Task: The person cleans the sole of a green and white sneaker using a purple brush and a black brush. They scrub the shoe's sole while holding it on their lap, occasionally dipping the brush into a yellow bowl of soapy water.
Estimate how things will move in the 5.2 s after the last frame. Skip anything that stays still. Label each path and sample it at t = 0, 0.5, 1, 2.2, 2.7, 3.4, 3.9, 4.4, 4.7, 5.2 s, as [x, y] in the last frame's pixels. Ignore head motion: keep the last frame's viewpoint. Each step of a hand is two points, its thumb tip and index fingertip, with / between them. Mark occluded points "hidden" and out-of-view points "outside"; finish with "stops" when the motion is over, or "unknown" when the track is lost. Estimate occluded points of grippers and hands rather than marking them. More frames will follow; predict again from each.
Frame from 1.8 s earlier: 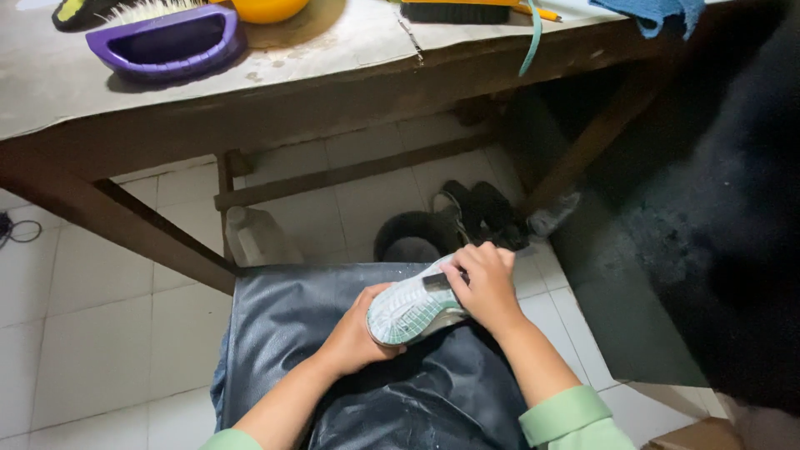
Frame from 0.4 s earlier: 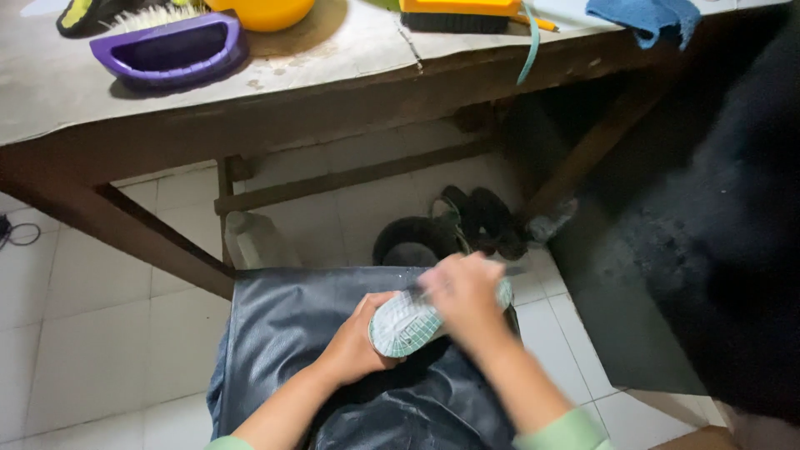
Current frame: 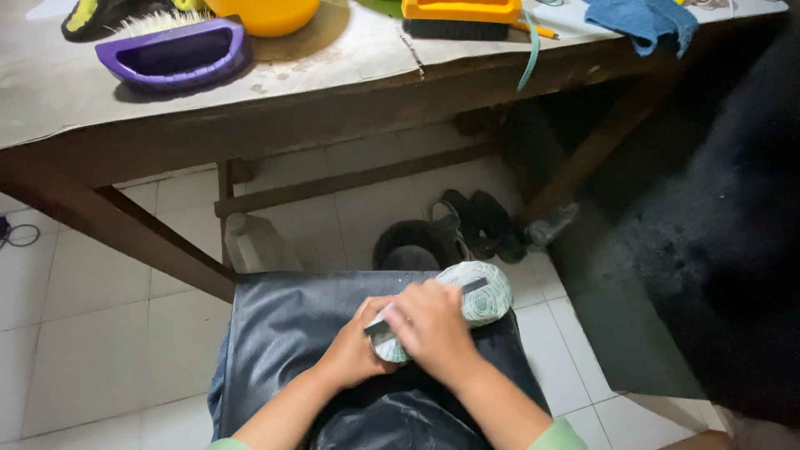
green and white sneaker: [444, 309] [431, 313] [440, 304] [426, 308] [430, 307] [426, 311] [436, 305] [427, 309] [425, 308] [434, 304]
thin black brush: [426, 306] [480, 276] [424, 322] [476, 296] [466, 315] [476, 293] [429, 323] [491, 291] [482, 286] [447, 309]
right hand: [400, 301]/[411, 310] [441, 278]/[447, 286] [396, 323]/[414, 330] [433, 290]/[461, 309] [444, 298]/[454, 314] [448, 288]/[451, 303] [412, 314]/[418, 329] [464, 283]/[466, 300] [455, 285]/[460, 300] [418, 307]/[429, 321]

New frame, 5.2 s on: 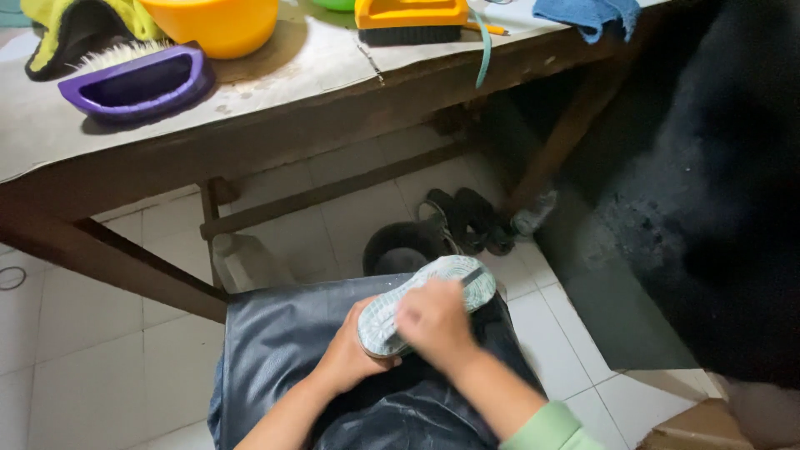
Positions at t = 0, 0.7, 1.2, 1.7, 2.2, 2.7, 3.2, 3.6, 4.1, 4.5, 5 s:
green and white sneaker: [422, 301] [423, 302] [418, 307] [425, 304] [414, 314] [428, 306] [424, 315] [418, 315] [410, 313] stops
thin black brush: [435, 305] [438, 317] [450, 292] [428, 315] [457, 280] [420, 304] [443, 288] [480, 253] [471, 246] [474, 243] [484, 255]
left hand: [400, 362]/[384, 301] [395, 365]/[384, 301] [395, 364]/[383, 300] [395, 371]/[382, 304] [395, 369]/[381, 303] [398, 372]/[383, 306] [400, 383]/[386, 309] [389, 377]/[385, 303] [373, 375]/[375, 296] stops
right hand: [407, 306]/[418, 318] [426, 308]/[432, 323] [421, 291]/[428, 305] [417, 308]/[421, 322] [431, 281]/[438, 292] [404, 300]/[407, 305] [414, 289]/[425, 300] [448, 254]/[450, 262] [446, 248]/[450, 255] [448, 244]/[452, 253] [465, 251]/[470, 262]

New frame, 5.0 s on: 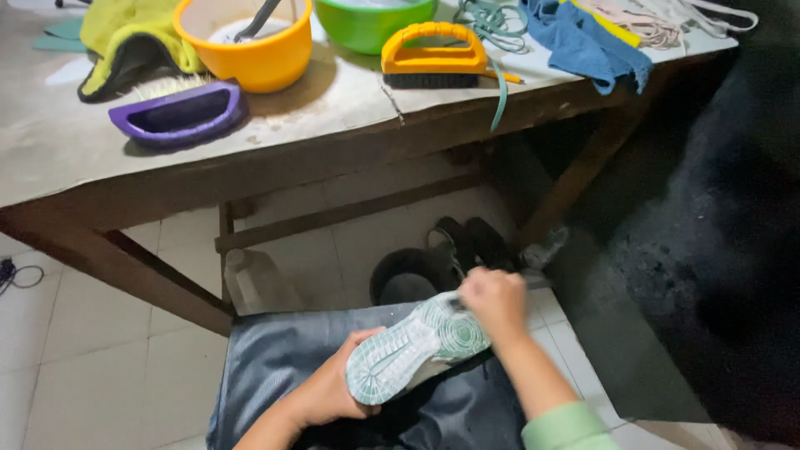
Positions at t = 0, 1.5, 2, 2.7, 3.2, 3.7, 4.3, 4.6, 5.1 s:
green and white sneaker: [416, 347] [412, 355] [410, 357] [408, 354] [410, 358] [405, 356] [406, 362] stops
thin black brush: [495, 292] [452, 257] [424, 273] [442, 254] [446, 254] [443, 258] [444, 266] [438, 272] [448, 268]
left hand: [379, 412]/[383, 333] [368, 309]/[402, 302] [355, 302]/[408, 290] [359, 297]/[401, 301] [368, 299]/[400, 316] [351, 296]/[394, 297] [359, 295]/[397, 300] [359, 297]/[398, 294] [357, 298]/[393, 302]
right hand: [476, 287]/[481, 299] [409, 246]/[416, 260] [374, 281]/[394, 287] [390, 265]/[404, 269] [392, 263]/[408, 267] [389, 268]/[404, 273] [388, 275]/[404, 279] [382, 282]/[407, 286] [396, 273]/[424, 278]

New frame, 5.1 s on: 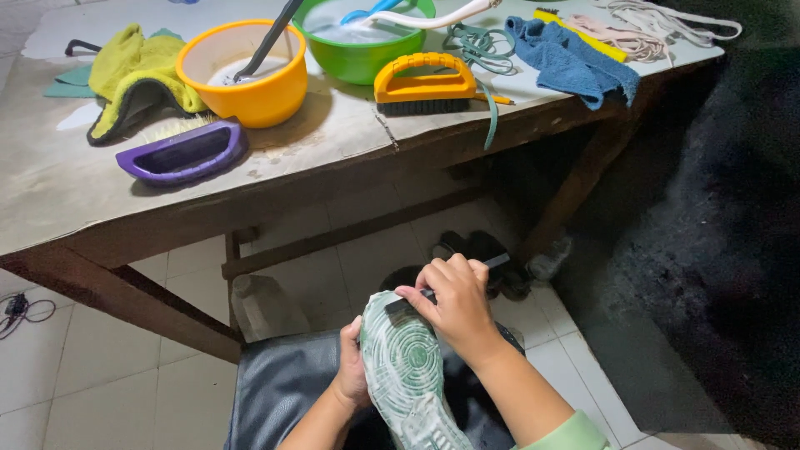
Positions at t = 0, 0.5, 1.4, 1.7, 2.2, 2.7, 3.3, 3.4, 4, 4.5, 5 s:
green and white sneaker: [409, 380] [411, 380] [415, 390] [415, 392] [417, 390] [419, 388] [417, 389] [423, 390] [420, 387] stops
thin black brush: [448, 284] [440, 285] [425, 297] [426, 298] [439, 290] [472, 274] [481, 273] [461, 291] [475, 270] [442, 291] [468, 278]
left hand: [360, 316]/[395, 319] [364, 314]/[399, 321] [361, 313]/[407, 305] [363, 311]/[410, 304] [361, 310]/[408, 303] [363, 308]/[411, 302] [364, 307]/[413, 301] [366, 306]/[415, 299] [366, 304]/[416, 298] [368, 309]/[419, 304] [370, 310]/[420, 304]
right hand: [396, 291]/[424, 295] [388, 300]/[413, 301] [376, 308]/[405, 311] [378, 307]/[406, 311] [393, 293]/[421, 298] [413, 276]/[444, 291] [439, 262]/[461, 283] [419, 283]/[442, 304] [437, 264]/[455, 287] [406, 279]/[425, 300] [424, 268]/[444, 290]

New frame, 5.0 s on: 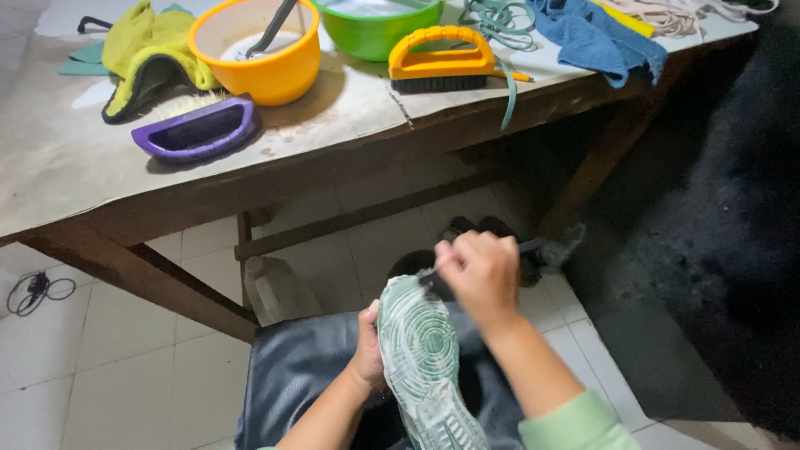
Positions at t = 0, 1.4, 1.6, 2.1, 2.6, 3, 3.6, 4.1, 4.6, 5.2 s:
green and white sneaker: [424, 371] [429, 369] [428, 363] [429, 366] [429, 371] [426, 371] [432, 371] [435, 368] [437, 371] [438, 364]
thin black brush: [479, 262] [461, 267] [460, 267] [460, 285] [478, 276] [479, 276] [490, 268] [460, 294] [497, 266] [457, 297]
left hand: [379, 293]/[429, 289] [379, 280]/[426, 277] [376, 275]/[423, 271] [378, 284]/[426, 278] [379, 286]/[420, 282] [380, 282]/[417, 282] [393, 282]/[426, 282] [405, 276]/[437, 278] [403, 263]/[435, 268] [406, 278]/[435, 282]
right hand: [435, 252]/[454, 275] [416, 253]/[443, 275] [411, 252]/[441, 269] [424, 287]/[437, 283] [439, 282]/[452, 280] [438, 283]/[455, 281] [448, 272]/[468, 272] [425, 295]/[447, 291] [452, 271]/[473, 272] [425, 296]/[446, 297]

